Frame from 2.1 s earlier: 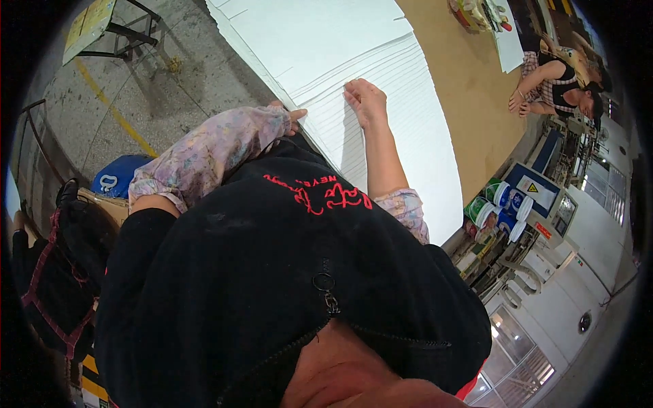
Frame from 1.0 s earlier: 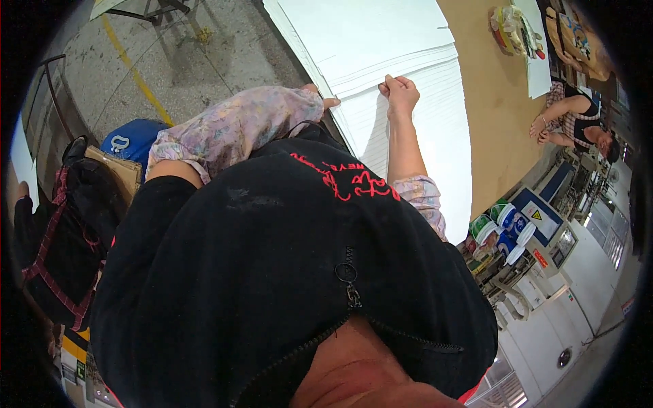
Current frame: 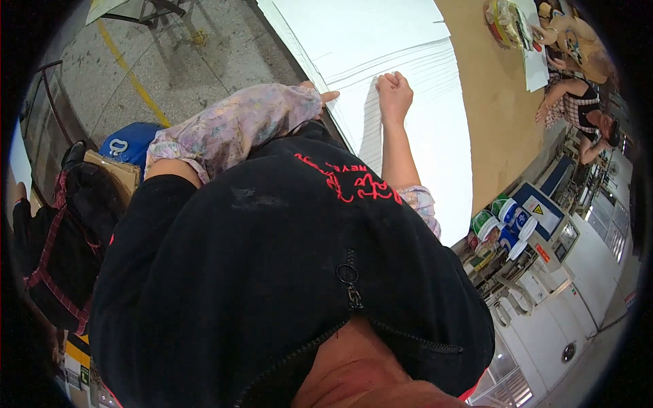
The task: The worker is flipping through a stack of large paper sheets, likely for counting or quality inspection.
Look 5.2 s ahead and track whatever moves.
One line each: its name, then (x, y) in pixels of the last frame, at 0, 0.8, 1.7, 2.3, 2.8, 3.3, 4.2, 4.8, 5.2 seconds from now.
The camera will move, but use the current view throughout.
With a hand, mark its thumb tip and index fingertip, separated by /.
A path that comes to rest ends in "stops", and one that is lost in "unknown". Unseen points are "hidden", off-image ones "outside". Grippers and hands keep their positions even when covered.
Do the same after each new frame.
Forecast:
stack of large white die-cut paper sheets: (355, 27) (353, 22) (357, 25) (348, 3) outside outside (345, 4) stops
left hand: (335, 97)/(316, 100) (336, 96)/(316, 106) (336, 95)/(312, 95) (336, 97)/(324, 81) (334, 97)/(341, 75) (336, 94)/(342, 69) stops
right hand: (381, 78)/(394, 73) (386, 66)/(391, 69) (392, 63)/(399, 66) (389, 62)/(394, 65) (387, 63)/(392, 65) (390, 65)/(391, 64) stops

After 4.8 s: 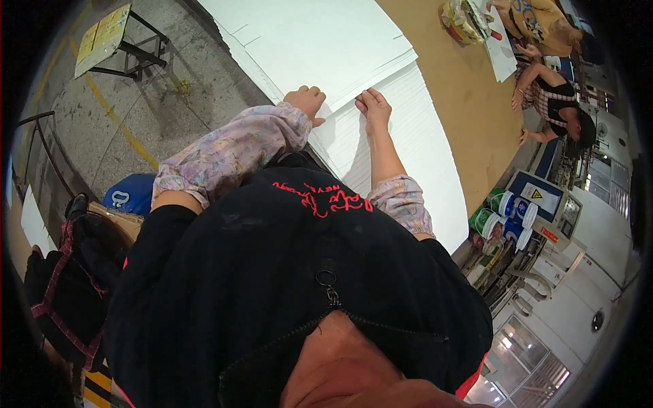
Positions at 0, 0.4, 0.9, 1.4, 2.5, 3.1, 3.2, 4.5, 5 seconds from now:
stack of large white die-cut paper sheets: (311, 43) (307, 43) (307, 26) (312, 23) (314, 23) (307, 22) (313, 21) (305, 11) (301, 15)
left hand: (320, 121)/(318, 99) (318, 120)/(316, 99) (318, 121)/(314, 100) (315, 123)/(314, 98) (347, 104)/(342, 71) (338, 101)/(337, 68) (340, 104)/(340, 70) (349, 108)/(356, 71) (351, 97)/(355, 72)

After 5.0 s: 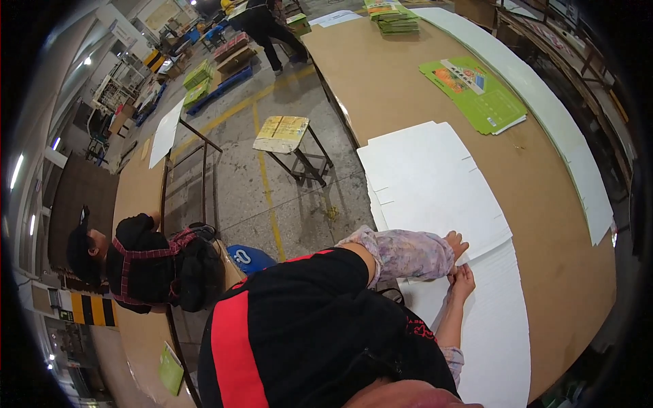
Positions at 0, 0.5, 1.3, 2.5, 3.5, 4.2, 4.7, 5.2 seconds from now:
stack of large white die-cut paper sheets: (431, 189) (431, 187) (432, 186) (430, 186) (444, 198) (439, 199) (434, 191) (429, 187)
left hand: (452, 269)/(460, 247) (450, 269)/(461, 248) (452, 270)/(461, 247) (449, 270)/(461, 248) (449, 268)/(460, 245) (449, 268)/(459, 255) (455, 269)/(461, 260) (424, 275)/(432, 268)

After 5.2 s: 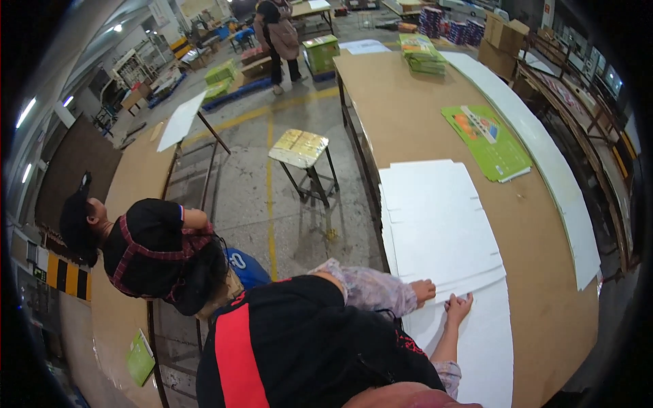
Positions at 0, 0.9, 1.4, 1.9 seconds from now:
left hand: (421, 303)/(429, 298) (403, 297)/(398, 297) (408, 298)/(403, 302) (408, 305)/(402, 307)

